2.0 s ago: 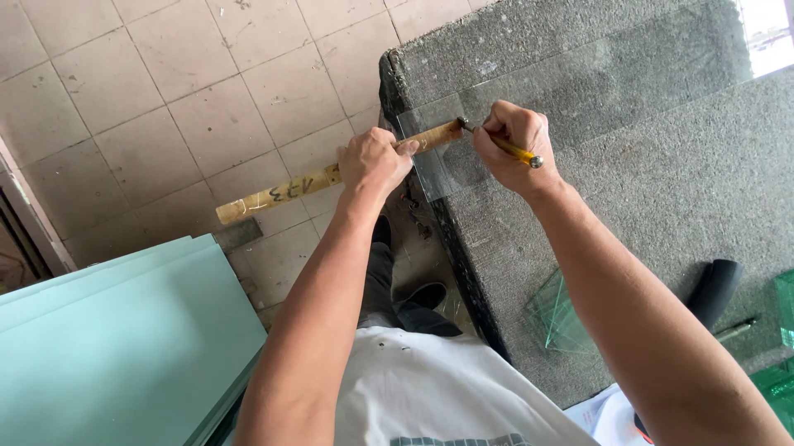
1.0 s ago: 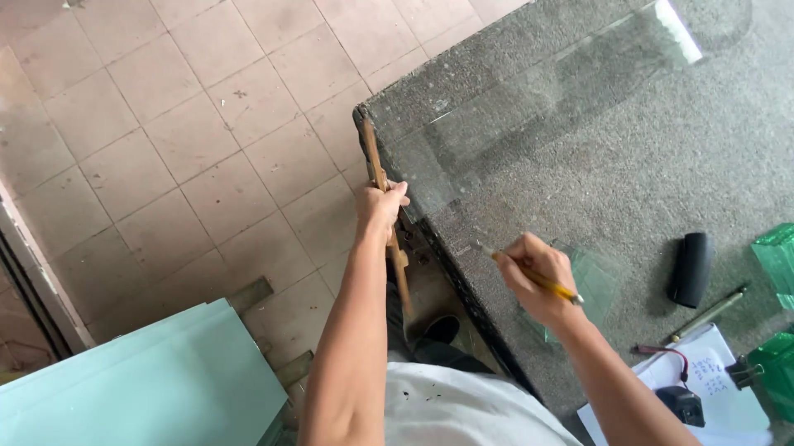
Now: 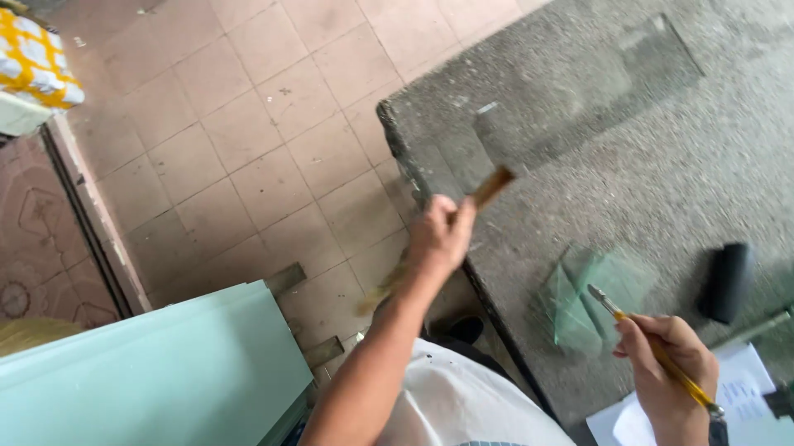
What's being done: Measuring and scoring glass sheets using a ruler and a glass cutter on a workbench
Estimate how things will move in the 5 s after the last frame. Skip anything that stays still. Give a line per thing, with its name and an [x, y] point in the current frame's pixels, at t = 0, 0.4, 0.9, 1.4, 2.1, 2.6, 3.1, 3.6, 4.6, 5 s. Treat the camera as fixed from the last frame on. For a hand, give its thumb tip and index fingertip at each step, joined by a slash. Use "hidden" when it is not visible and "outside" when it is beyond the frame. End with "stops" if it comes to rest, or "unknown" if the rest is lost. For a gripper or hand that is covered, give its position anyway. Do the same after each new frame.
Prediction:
wooden measuring stick: [434, 242] [343, 204] [346, 193] [347, 193] [380, 257] [378, 249] [551, 284] [461, 329] [437, 404] [415, 444]
yellow-handled glass cutter: [655, 349] [533, 212] [472, 146] [472, 148] [509, 229] [554, 350] [671, 428] [626, 367] outside outside
long clear glass strip: [556, 118] [556, 118] [556, 118] [556, 118] [556, 118] [537, 138] [532, 132] stops
small clear glass rectangle: hidden hidden hidden hidden hidden hidden [598, 304] [606, 289] hidden hidden
left hand: [470, 200]/[457, 218] [398, 167]/[382, 181] [402, 158]/[387, 172] [401, 156]/[386, 174] [443, 219]/[410, 230] [391, 207]/[392, 214] [584, 286]/[578, 276] [511, 300]/[480, 299] outside [325, 445]/[309, 435]
right hand: [627, 324]/[632, 327] [503, 204]/[506, 199] [454, 141]/[459, 142] [457, 144]/[463, 146] [490, 222]/[497, 221] [519, 323]/[532, 335] [634, 388]/[636, 392] [598, 347]/[575, 340] outside/[450, 430] outside

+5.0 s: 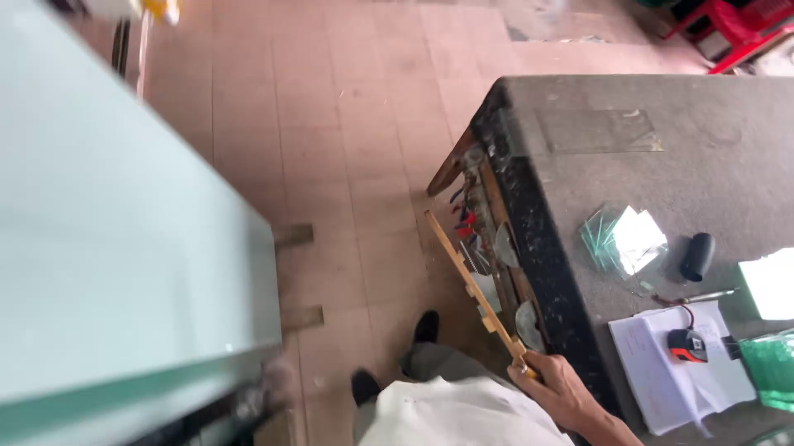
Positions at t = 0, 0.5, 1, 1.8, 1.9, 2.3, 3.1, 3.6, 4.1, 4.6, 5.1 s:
wooden measuring stick: [478, 294] [491, 217] [493, 182] [459, 125] [457, 121] [456, 117] [453, 121] [461, 131] [476, 160] [463, 159] [514, 138]
yellow-handled glass cutter: [527, 370] [500, 310] [646, 209] [601, 135] [592, 123] [569, 104] [554, 116] [558, 134] [574, 170] [566, 163] [601, 204]
long clear glass strip: [588, 131] [588, 131] [588, 131] [588, 131] [588, 131] [588, 131] [588, 131] [588, 131] [588, 131] [567, 136] [569, 131]
left hand: [295, 382]/[274, 373] [495, 199]/[516, 206] [507, 158]/[507, 171] [499, 115]/[485, 127] [499, 114]/[484, 125] [498, 113]/[484, 122] [497, 118]/[486, 125] [503, 128]/[491, 136] [520, 152]/[505, 162] [484, 138]/[479, 147] [542, 137]/[520, 145]
right hand: [511, 370]/[520, 382] [490, 310]/[507, 313] [645, 190]/[619, 201] [583, 130]/[583, 131] [575, 116]/[575, 119] [556, 98]/[556, 103] [543, 110]/[546, 112] [547, 129]/[553, 131] [562, 165]/[566, 164] [569, 163]/[565, 143] [584, 198]/[580, 208]

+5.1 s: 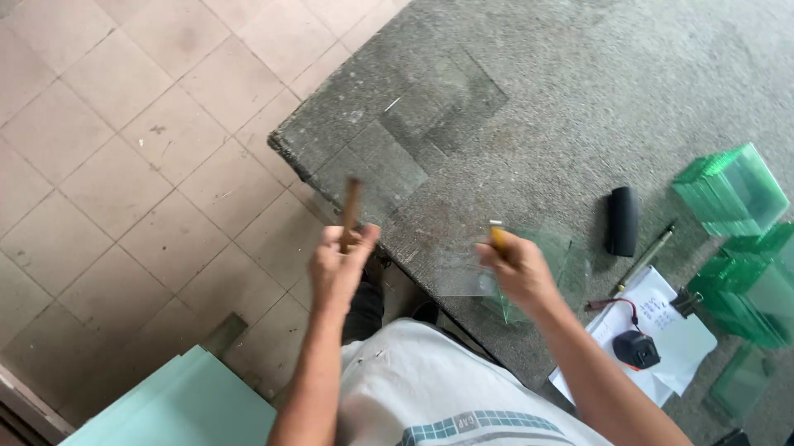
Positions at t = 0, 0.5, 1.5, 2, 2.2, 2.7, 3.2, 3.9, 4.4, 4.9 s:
wooden measuring stick: [344, 248] [262, 249] [263, 230] [265, 234] [275, 244] [317, 288] [324, 254] [318, 236] [280, 258] [267, 227]
yellow-handled glass cutter: [499, 242] [568, 226] [383, 156] [387, 158] [397, 170] [439, 218] [441, 181] [561, 155] [520, 160] [403, 150]
small clear glass rectangle: [471, 263] [530, 266] hidden hidden hidden hidden hidden hidden hidden hidden
small clear glass rectangle: hidden hidden hidden hidden hidden hidden hidden [540, 196] [546, 164] [546, 164]
left hand: [377, 228]/[361, 238] [309, 195]/[293, 225] [312, 182]/[303, 197] [316, 185]/[307, 202] [327, 197]/[318, 214] [368, 239]/[358, 254] [333, 207]/[329, 215] [303, 199]/[324, 223] [318, 205]/[309, 223] [315, 178]/[307, 194]
right hand: [475, 245]/[477, 256] [548, 219]/[536, 230] [362, 152]/[368, 153] [368, 156]/[375, 155] [378, 167]/[385, 166] [417, 215]/[426, 217] [445, 174]/[426, 146] [535, 166]/[536, 171] [500, 136]/[485, 156] [377, 148]/[374, 144]

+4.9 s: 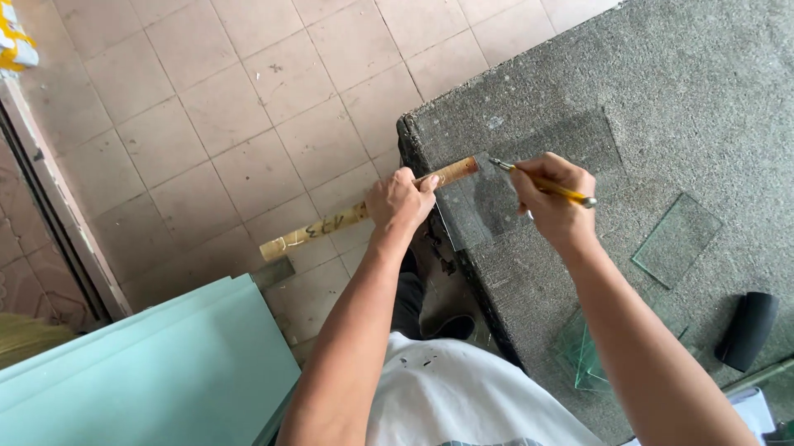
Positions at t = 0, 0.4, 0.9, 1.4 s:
wooden measuring stick: [368, 209] [368, 206] [370, 210] [391, 266]
yellow-handled glass cutter: [543, 183] [520, 181] [518, 185] [544, 255]
left hand: [431, 178]/[415, 190] [433, 181]/[415, 190] [433, 180]/[416, 192] [461, 240]/[439, 254]
right hand: [515, 172]/[513, 167] [501, 169]/[505, 173] [501, 176]/[506, 180] [523, 246]/[528, 249]

